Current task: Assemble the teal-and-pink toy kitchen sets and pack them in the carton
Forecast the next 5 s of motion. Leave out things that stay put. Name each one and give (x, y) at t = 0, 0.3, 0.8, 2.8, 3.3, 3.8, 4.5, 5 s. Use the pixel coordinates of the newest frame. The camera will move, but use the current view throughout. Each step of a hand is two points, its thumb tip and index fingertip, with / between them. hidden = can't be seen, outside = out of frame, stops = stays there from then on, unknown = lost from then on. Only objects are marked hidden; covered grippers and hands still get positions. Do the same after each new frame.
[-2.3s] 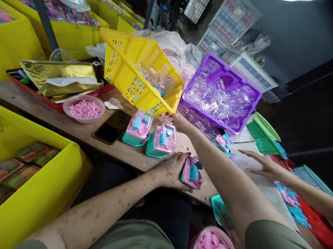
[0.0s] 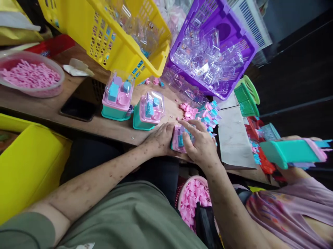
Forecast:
teal-and-pink toy kitchen set: (180, 139) (180, 136) (166, 121) (163, 115) stops
teal-and-pink toy kitchen set: hidden (230, 146) (193, 135) (179, 142) (183, 141) (183, 143) (184, 147) (184, 147)
clear plastic cover: (185, 139) (184, 136) (168, 117) (167, 111) stops
clear plastic cover: hidden hidden hidden (194, 138) (190, 137) (201, 135) (209, 151) (211, 157)
small blue toy piece: hidden hidden hidden hidden hidden hidden (191, 144) (203, 140)
left hand: (179, 155)/(179, 127) (179, 156)/(179, 120) (166, 131)/(181, 115) (181, 159)/(180, 129) (179, 158)/(181, 128) (184, 162)/(182, 126) (190, 140)/(194, 147) (204, 139)/(201, 139)
right hand: (183, 133)/(178, 122) (191, 130)/(191, 118) (195, 109)/(193, 107) (197, 144)/(201, 131) (187, 144)/(191, 124) (219, 135)/(205, 122) (233, 157)/(215, 142) (234, 162)/(218, 147)

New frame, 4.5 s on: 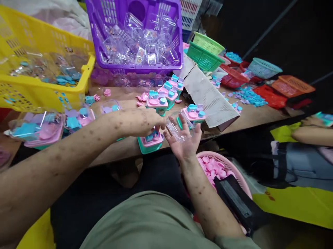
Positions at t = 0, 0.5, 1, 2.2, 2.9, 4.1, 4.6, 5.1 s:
teal-and-pink toy kitchen set: (150, 140) (150, 140) (150, 140) (150, 140) (147, 135) (149, 133) stops
clear plastic cover: (177, 128) (183, 132) (178, 131) (179, 131) (140, 132) (141, 131) (140, 131) (145, 132)
small blue toy piece: (155, 131) (160, 122) (144, 102) hidden hidden hidden hidden hidden
left hand: (150, 128)/(160, 132) (158, 120)/(159, 121) (150, 108)/(149, 101) (54, 68)/(48, 53) (156, 150)/(138, 121) (155, 150)/(139, 122) (157, 149)/(139, 123) (157, 152)/(140, 123)
right hand: (199, 120)/(180, 115) (206, 124)/(185, 118) (202, 124)/(183, 118) (198, 126)/(181, 111) (145, 125)/(134, 115) (139, 129)/(129, 116) (141, 131)/(128, 120) (142, 130)/(136, 118)

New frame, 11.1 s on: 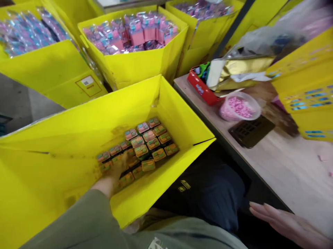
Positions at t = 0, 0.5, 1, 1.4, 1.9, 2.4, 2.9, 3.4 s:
teal-and-pink toy kitchen set: hidden outside outside outside (314, 187) outside outside hidden

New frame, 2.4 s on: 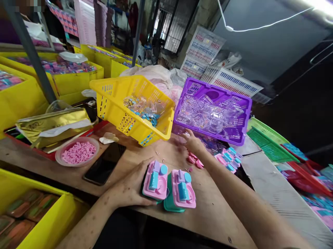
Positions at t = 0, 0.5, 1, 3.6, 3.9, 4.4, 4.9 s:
teal-and-pink toy kitchen set: (155, 182) (156, 179) hidden (143, 171) stops
clear plastic cover: (182, 138) (174, 151) (181, 153) (146, 164) stops
clear plastic cover: hidden hidden hidden (199, 142) (197, 140) (194, 148) (209, 154)
right hand: (182, 144)/(180, 135) (172, 161)/(171, 147) (180, 157)/(179, 142) (194, 142)/(197, 139) (197, 144)/(199, 136) (195, 141)/(193, 143) (218, 149)/(209, 136)

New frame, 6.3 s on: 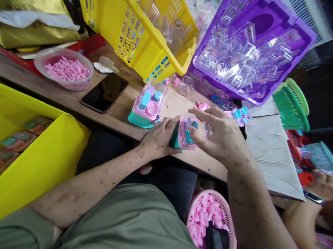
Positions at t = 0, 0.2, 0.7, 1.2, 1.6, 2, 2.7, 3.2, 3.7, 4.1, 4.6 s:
clear plastic cover: (198, 131) (197, 131) (198, 132) (197, 133) (199, 137) (198, 136) (191, 131) (187, 128) (186, 129) (182, 129) (186, 128)
right hand: (189, 127)/(186, 110) (189, 127)/(187, 111) (191, 126)/(188, 112) (180, 109)/(182, 115) (185, 116)/(178, 108) (183, 117)/(176, 108) (178, 133)/(178, 111) (186, 120)/(174, 97) (186, 123)/(174, 101) (183, 125)/(171, 103) (188, 126)/(178, 103)

